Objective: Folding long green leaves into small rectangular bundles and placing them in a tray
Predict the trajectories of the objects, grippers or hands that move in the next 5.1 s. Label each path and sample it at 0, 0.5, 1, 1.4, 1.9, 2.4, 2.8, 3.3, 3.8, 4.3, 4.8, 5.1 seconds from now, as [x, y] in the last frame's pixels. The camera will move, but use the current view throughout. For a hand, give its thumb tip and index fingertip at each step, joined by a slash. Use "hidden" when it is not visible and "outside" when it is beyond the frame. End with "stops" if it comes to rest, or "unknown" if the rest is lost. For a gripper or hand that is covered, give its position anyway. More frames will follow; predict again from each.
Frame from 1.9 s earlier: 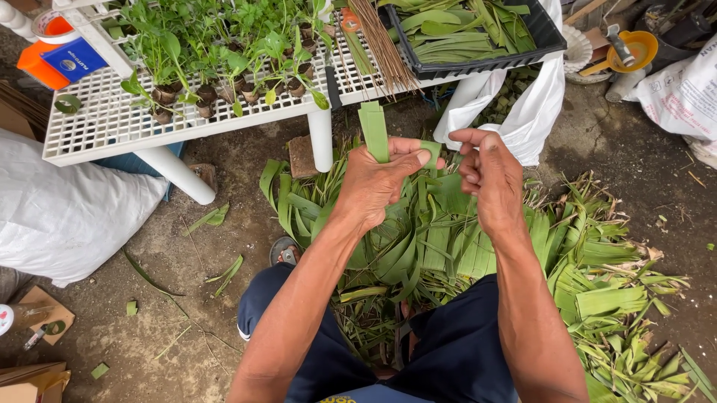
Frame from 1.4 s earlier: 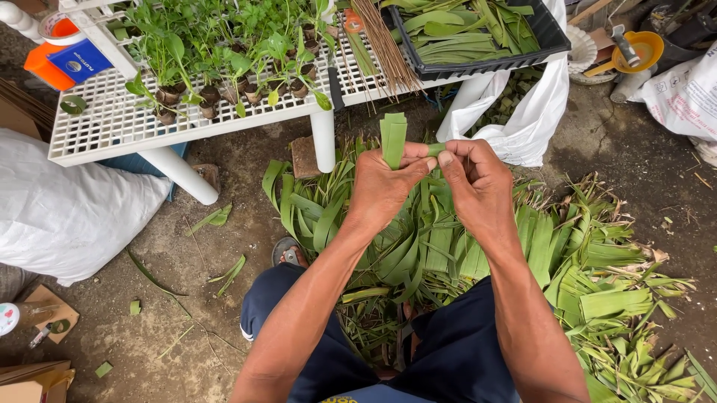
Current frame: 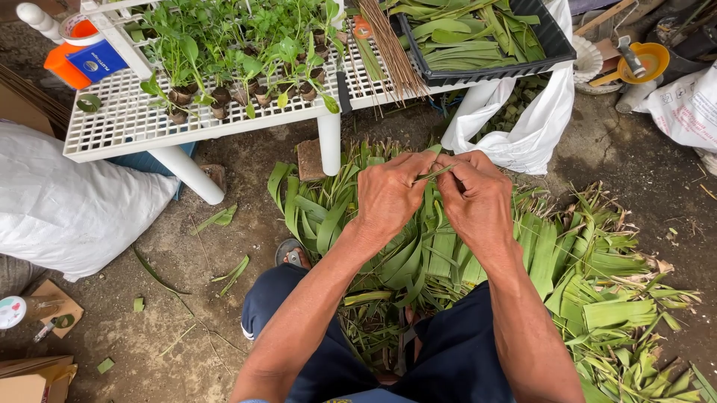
green leaf strip: [434, 151] [433, 155] [439, 192] [433, 194] [425, 194] [423, 170] [404, 147] hidden hidden hidden hidden hidden
green leaf strip: hidden hidden hidden hidden hidden hidden hidden hidden [390, 150] [453, 191] [451, 207] [460, 217]
green leaf strip: hidden hidden hidden hidden hidden hidden hidden hidden [382, 150] [436, 188] [429, 182] [412, 160]
green leaf strip: [432, 172] [406, 151] [399, 159] [399, 162] [396, 163] [439, 198] [366, 148] [365, 149] [364, 149] [415, 184] [416, 180] [397, 158]
thin brown stick: hidden hidden [447, 196] [442, 198] [429, 199] hidden hidden hidden hidden hidden hidden hidden
left hand: [423, 171]/[440, 155] [422, 168]/[430, 156] [433, 194]/[432, 187] [422, 197]/[429, 191] [410, 201]/[418, 194] [404, 182]/[421, 179] [400, 155]/[399, 150] outside [394, 159]/[401, 149] [448, 213]/[445, 211] [441, 215]/[441, 212] [410, 168]/[433, 178]
right hand: [446, 170]/[433, 159] [444, 169]/[436, 165] [456, 201]/[449, 199] [447, 197]/[436, 195] [430, 197]/[424, 196] [423, 186]/[417, 182] [443, 164]/[439, 164] [439, 197]/[432, 191] [456, 191]/[457, 176] [460, 187]/[464, 170] [470, 180]/[467, 171] [466, 178]/[461, 171]

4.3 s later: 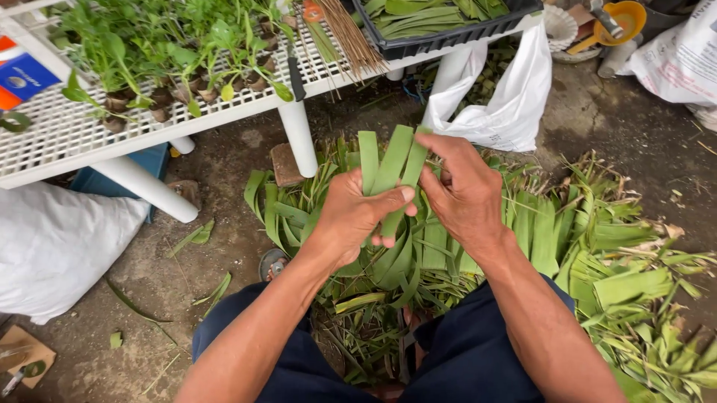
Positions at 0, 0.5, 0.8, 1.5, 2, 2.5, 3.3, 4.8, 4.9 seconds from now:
green leaf strip: [414, 162] [415, 183] [426, 192] [412, 188] [386, 165] [394, 171] [388, 164] [385, 145] [389, 146]
green leaf strip: [393, 162] [388, 158] [363, 133] [373, 164] [341, 143] [356, 151] [333, 139] [335, 140] [342, 141]
green leaf strip: [369, 160] [372, 157] [346, 133] [386, 144] [339, 117] [358, 126] [331, 113] [333, 115] [341, 117]
left hand: [412, 190]/[408, 188] [406, 194]/[407, 191] [359, 142]/[392, 152] [404, 186]/[406, 185] [373, 158]/[372, 133] [378, 166]/[389, 158] [385, 167]/[383, 162] [383, 151]/[381, 138] [385, 154]/[383, 141]
right hand: [423, 158]/[422, 135] [431, 147]/[426, 136] [427, 145]/[419, 136] [424, 146]/[414, 136] [398, 168]/[398, 149] [401, 169]/[404, 160] [419, 158]/[407, 152] [406, 157]/[403, 145] [403, 160]/[403, 146]

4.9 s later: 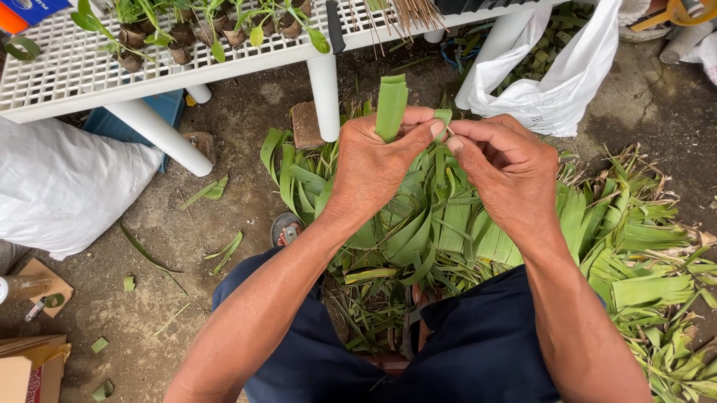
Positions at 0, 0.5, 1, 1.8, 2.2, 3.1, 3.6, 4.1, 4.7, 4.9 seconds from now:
green leaf strip: [443, 121] [448, 122] [446, 121] [453, 142] [453, 133] hidden hidden hidden hidden hidden
green leaf strip: [390, 110] [452, 154] [415, 119] [407, 113] [407, 110] outside [297, 9] [428, 142] [478, 140] [449, 139]
green leaf strip: [393, 81] [452, 154] [423, 98] [409, 78] [409, 76] outside [297, 9] [393, 132] [407, 125] [387, 106]
left hand: [437, 130]/[438, 115] [435, 139]/[458, 121] [431, 134]/[443, 128] [443, 151]/[451, 141] [449, 148]/[456, 136] outside [308, 27]/outside [431, 150]/[430, 153] [442, 145]/[450, 158] [422, 125]/[426, 100]
right hand: [455, 139]/[457, 123] [456, 142]/[452, 127] [452, 140]/[453, 135] [464, 144]/[459, 142] [463, 137]/[458, 135] [433, 103]/[430, 97] [444, 104]/[435, 94] [457, 125]/[459, 101] [497, 120]/[499, 110] [464, 141]/[468, 125]

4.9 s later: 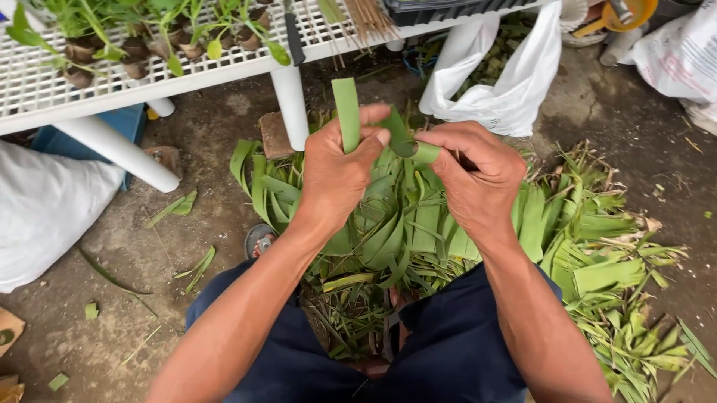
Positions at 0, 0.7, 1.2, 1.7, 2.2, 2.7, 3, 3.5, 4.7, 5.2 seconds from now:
green leaf strip: [408, 143] [410, 151] [409, 154] [404, 151] [412, 142] [396, 127] [402, 126] [401, 126] [410, 146] [400, 127]
green leaf strip: [347, 114] [364, 119] [372, 127] [348, 118] [351, 117] [352, 119] [378, 135] [371, 130] [367, 120] [420, 152]
thin brown stick: hidden hidden hidden hidden [436, 122] [405, 140] [404, 140] hidden hidden hidden
left hand: [382, 131]/[384, 107] [391, 135]/[402, 136] [406, 158]/[402, 156] [402, 151]/[402, 147] [413, 149]/[411, 132] [393, 135]/[393, 120] [389, 136]/[394, 119] [393, 142]/[404, 126] [403, 154]/[411, 148] [387, 145]/[397, 135]
right hand: [420, 144]/[423, 130] [408, 143]/[414, 131] [429, 147]/[418, 142] [446, 132]/[419, 124] [441, 130]/[418, 116] [414, 149]/[413, 128] [412, 146]/[411, 130] [412, 141]/[411, 138] [420, 146]/[413, 144] [405, 136]/[401, 133]

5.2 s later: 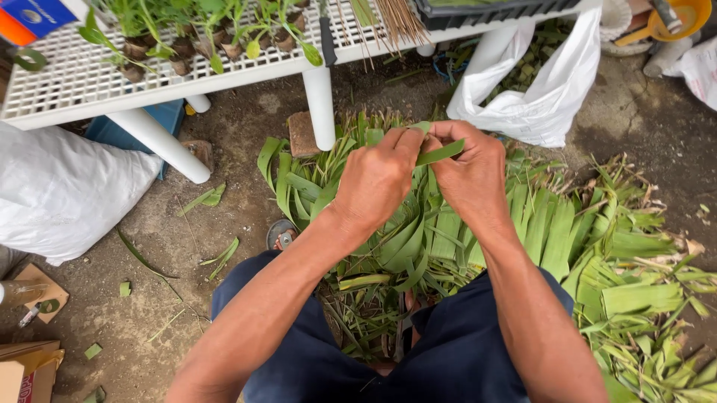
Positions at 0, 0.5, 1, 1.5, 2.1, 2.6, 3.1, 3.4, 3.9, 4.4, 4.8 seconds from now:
green leaf strip: [421, 128] [416, 88] [422, 71] [409, 76] hidden hidden hidden hidden hidden hidden hidden
green leaf strip: [440, 153] [401, 116] [429, 109] [410, 117] [359, 62] [308, 6] [427, 137] [424, 136] [445, 145] [421, 105] [429, 117]
left hand: [407, 145]/[418, 136] [409, 105]/[416, 103] [413, 83]/[417, 86] [389, 77]/[400, 80] outside outside/[324, 0] [437, 123]/[449, 138] [437, 117]/[445, 136] [438, 144]/[449, 141] [410, 117]/[409, 70] [408, 133]/[428, 83]
right hand: [426, 137]/[422, 134] [426, 108]/[418, 110] [418, 91]/[413, 94] [407, 98]/[399, 98] [453, 71]/[450, 66] [488, 75]/[494, 68] [451, 123]/[449, 110] [452, 111]/[452, 100] [468, 104]/[473, 97] [442, 116]/[448, 102] [435, 123]/[442, 110]

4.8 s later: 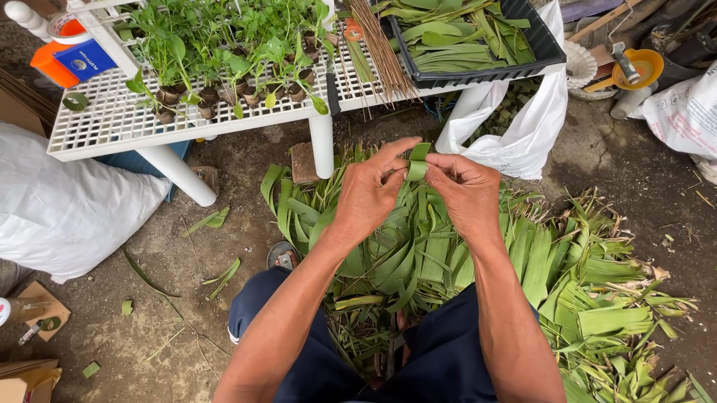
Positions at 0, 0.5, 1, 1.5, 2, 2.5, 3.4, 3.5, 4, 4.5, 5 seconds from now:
green leaf strip: [418, 163] [419, 162] [415, 166] [405, 150] [411, 154] [413, 157] [405, 158] [405, 157] [416, 165] [420, 165] [426, 180]
left hand: [401, 176]/[417, 140] [413, 156]/[418, 155] [414, 169]/[410, 168] [402, 157]/[398, 148] [401, 163]/[404, 152] [402, 166]/[414, 157] [395, 167]/[407, 161] [396, 166]/[406, 159] [400, 173]/[420, 167] [416, 171]/[421, 162] [420, 187]/[426, 182]
right hand: [423, 168]/[428, 157] [428, 166]/[426, 161] [427, 167]/[422, 158] [432, 166]/[428, 150] [423, 170]/[426, 158] [421, 172]/[417, 161] [415, 174]/[408, 164] [417, 174]/[411, 163] [419, 175]/[416, 170] [435, 174]/[427, 168] [435, 180]/[427, 176]

